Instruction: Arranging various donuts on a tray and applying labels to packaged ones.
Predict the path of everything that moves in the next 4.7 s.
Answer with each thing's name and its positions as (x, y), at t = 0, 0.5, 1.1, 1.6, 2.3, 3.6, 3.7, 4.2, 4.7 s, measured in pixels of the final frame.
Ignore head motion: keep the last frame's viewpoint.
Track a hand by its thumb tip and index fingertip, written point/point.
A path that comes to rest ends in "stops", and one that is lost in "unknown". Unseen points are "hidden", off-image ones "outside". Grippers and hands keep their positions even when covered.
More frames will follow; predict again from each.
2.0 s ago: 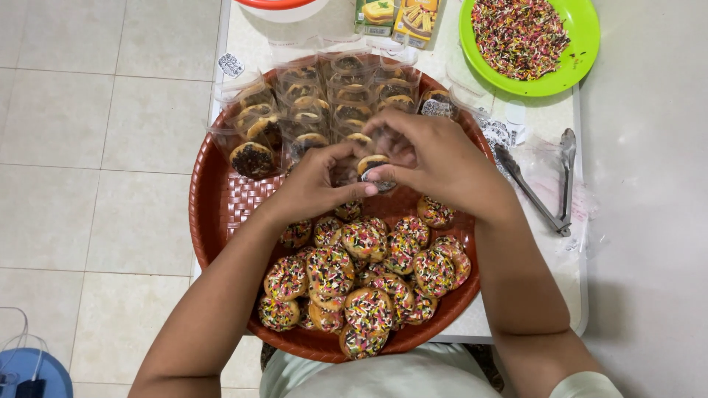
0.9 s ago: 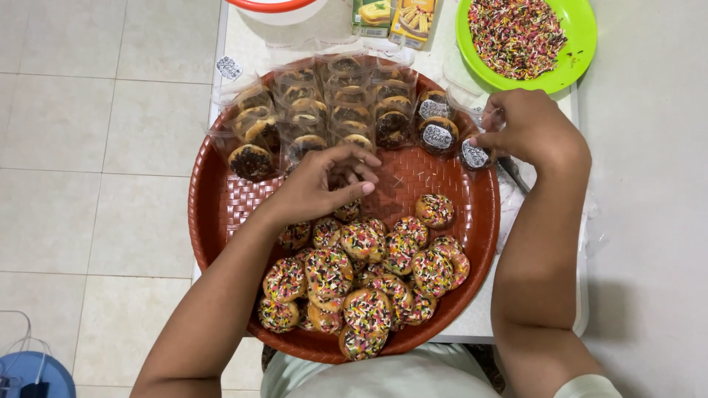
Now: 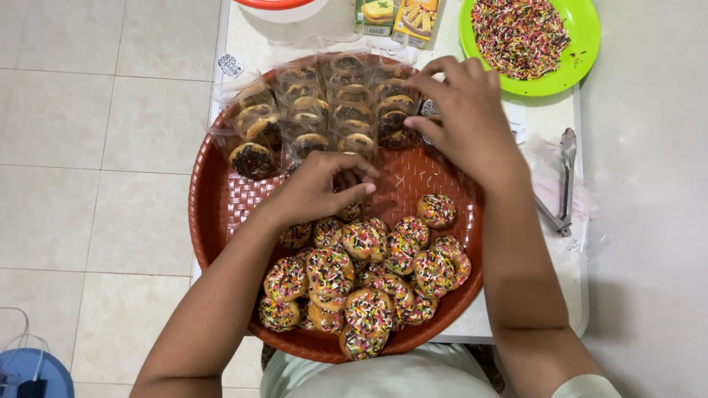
wrapped chocolate donut: (396, 130) (410, 88) (366, 166) (365, 165) (365, 165) (373, 172) (373, 170) (373, 170) (443, 157)
white printed label: hidden hidden hidden (491, 116) (494, 115) (378, 175) (377, 172) (376, 172) (446, 163)
left hand: (376, 189)/(378, 181) (379, 195)/(383, 169) (374, 188)/(375, 176) (372, 181)/(376, 159) (372, 181)/(368, 144) (377, 194)/(384, 155) (376, 193)/(384, 161) stops
right hand: (406, 123)/(405, 82) (428, 105)/(428, 98) (452, 115)/(450, 106) (489, 130)/(495, 115) (506, 121)/(501, 122) (391, 153)/(384, 157) (389, 167)/(386, 159) (384, 180)/(384, 148) (456, 160)/(469, 152)

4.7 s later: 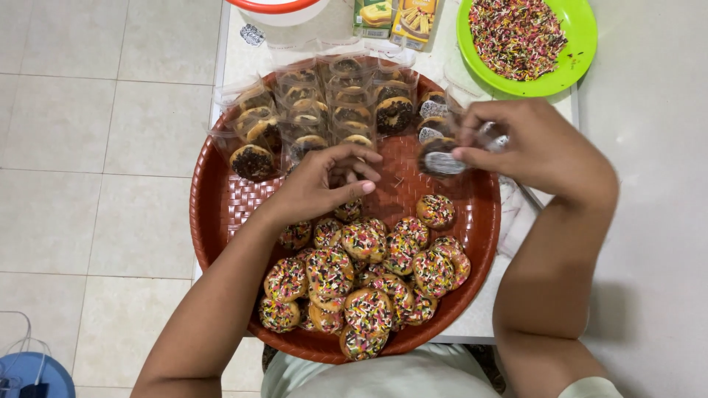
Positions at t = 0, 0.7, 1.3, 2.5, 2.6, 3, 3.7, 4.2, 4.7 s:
wrapped chocolate donut: (441, 158) (463, 172) stops
wrapped chocolate donut: (394, 114) (394, 114) (394, 114) (369, 183) (371, 179) (370, 171) stops
white printed label: (444, 164) (464, 178) stops
white printed label: hidden hidden hidden hidden hidden (494, 128) (492, 127) (488, 128) (495, 111)
left hand: (373, 188)/(380, 162) (374, 189)/(381, 171) (376, 197)/(382, 183) (378, 209)/(388, 182) (375, 200)/(379, 185) (374, 190)/(378, 159) stops
right hand: (454, 161)/(467, 153) (483, 177)/(496, 173) (400, 130)/(397, 113) (410, 208)/(383, 184) (459, 155)/(445, 136) (490, 145)/(502, 126) (484, 143)/(491, 131) (486, 143)/(490, 131) (504, 115)/(506, 111)

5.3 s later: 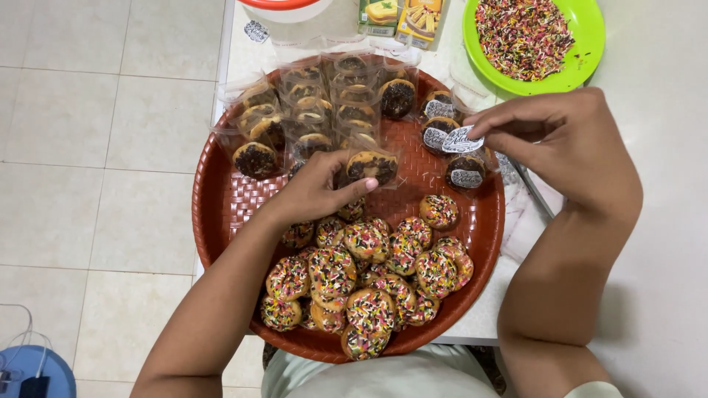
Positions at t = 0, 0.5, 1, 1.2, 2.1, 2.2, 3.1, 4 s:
wrapped chocolate donut: (372, 167) (374, 167) (376, 169) (378, 172) (376, 178) (377, 179) (378, 174) (425, 135)
white printed label: (462, 140) (444, 135) (419, 109) (396, 126) (387, 185) (388, 185) (380, 176) (421, 140)
left hand: (375, 184)/(383, 160) (376, 180)/(381, 169) (380, 184)/(387, 171) (381, 187)/(387, 172) (383, 183)/(384, 188) (382, 184)/(382, 189) (376, 176)/(378, 184) (378, 194)/(384, 179)
right hand: (483, 137)/(474, 134) (460, 129)/(448, 124) (434, 109)/(428, 103) (408, 124)/(402, 103) (395, 179)/(386, 167) (397, 183)/(388, 168) (393, 161)/(390, 166) (437, 142)/(440, 135)

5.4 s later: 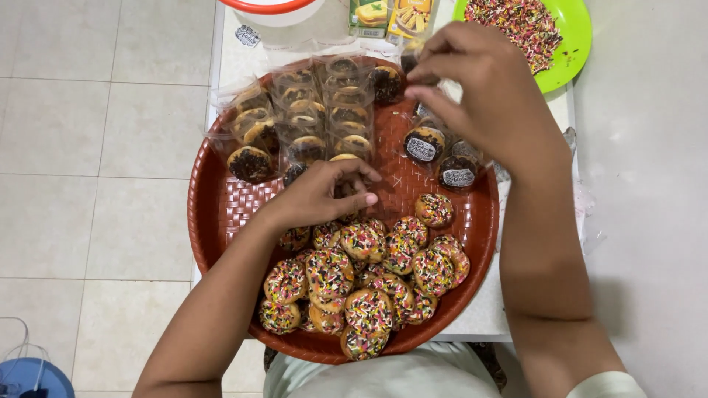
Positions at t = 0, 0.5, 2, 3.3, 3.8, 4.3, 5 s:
wrapped chocolate donut: (413, 60) (374, 169) (365, 171) stops
white printed label: (510, 112) (510, 112) hidden hidden (515, 106) (440, 127) (392, 132)
left hand: (376, 201)/(381, 184) (375, 210)/(377, 173) (370, 186)/(377, 170) (373, 190)/(377, 180) (372, 190)/(377, 178) (369, 184)/(374, 171) (373, 190)/(379, 182)
right hand: (404, 93)/(410, 79) (383, 213)/(376, 189) (526, 127)/(517, 128) (505, 132)/(524, 119) (517, 112)/(510, 106) (438, 143)/(432, 118) (390, 128)/(394, 124)

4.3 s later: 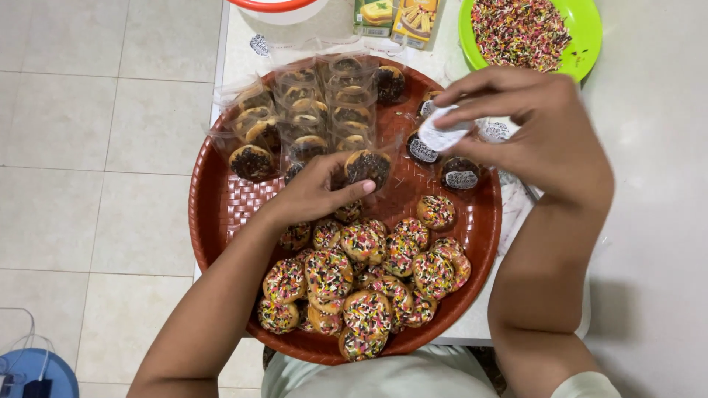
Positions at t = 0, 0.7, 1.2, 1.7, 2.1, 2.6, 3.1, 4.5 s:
wrapped chocolate donut: (367, 169) (370, 173) (368, 178) (370, 173) (369, 172) (368, 173) (369, 174) (425, 84)
white printed label: (445, 128) (394, 133) (385, 178) (376, 170) (373, 172) (371, 174) (372, 177) (424, 88)
left hand: (372, 185)/(377, 171) (376, 190)/(382, 182) (380, 199)/(385, 183) (375, 190)/(384, 176) (373, 190)/(379, 182) (374, 195)/(379, 183) (376, 199)/(377, 185) (376, 193)/(382, 176)
right hand: (442, 144)/(436, 119) (394, 128)/(398, 124) (396, 175)/(392, 169) (388, 145)/(391, 160) (381, 175)/(378, 163) (377, 174)/(368, 160) (376, 174)/(367, 166) (439, 86)/(446, 79)

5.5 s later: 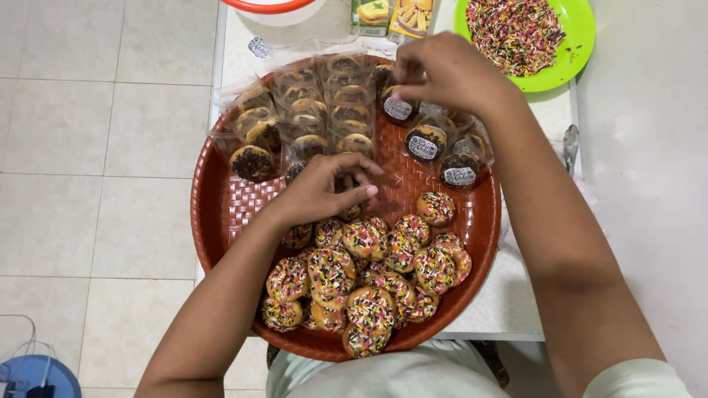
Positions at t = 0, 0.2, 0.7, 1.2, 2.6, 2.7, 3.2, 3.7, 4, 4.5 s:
wrapped chocolate donut: (383, 80) (383, 80) (424, 18) (383, 184) (380, 175) stops
bunch of white printed labels: hidden hidden (496, 134) hidden (494, 146) (494, 146) (496, 113) (500, 114) (498, 116) (534, 78)
right hand: (397, 102)/(404, 89) (403, 47)/(398, 24) (448, 22)/(439, 27) (408, 178)/(398, 168) (511, 167)/(478, 132) (497, 172)/(478, 128) (489, 135)/(504, 96) (495, 122)/(509, 104) (494, 127)/(497, 102) (521, 79)/(518, 53)

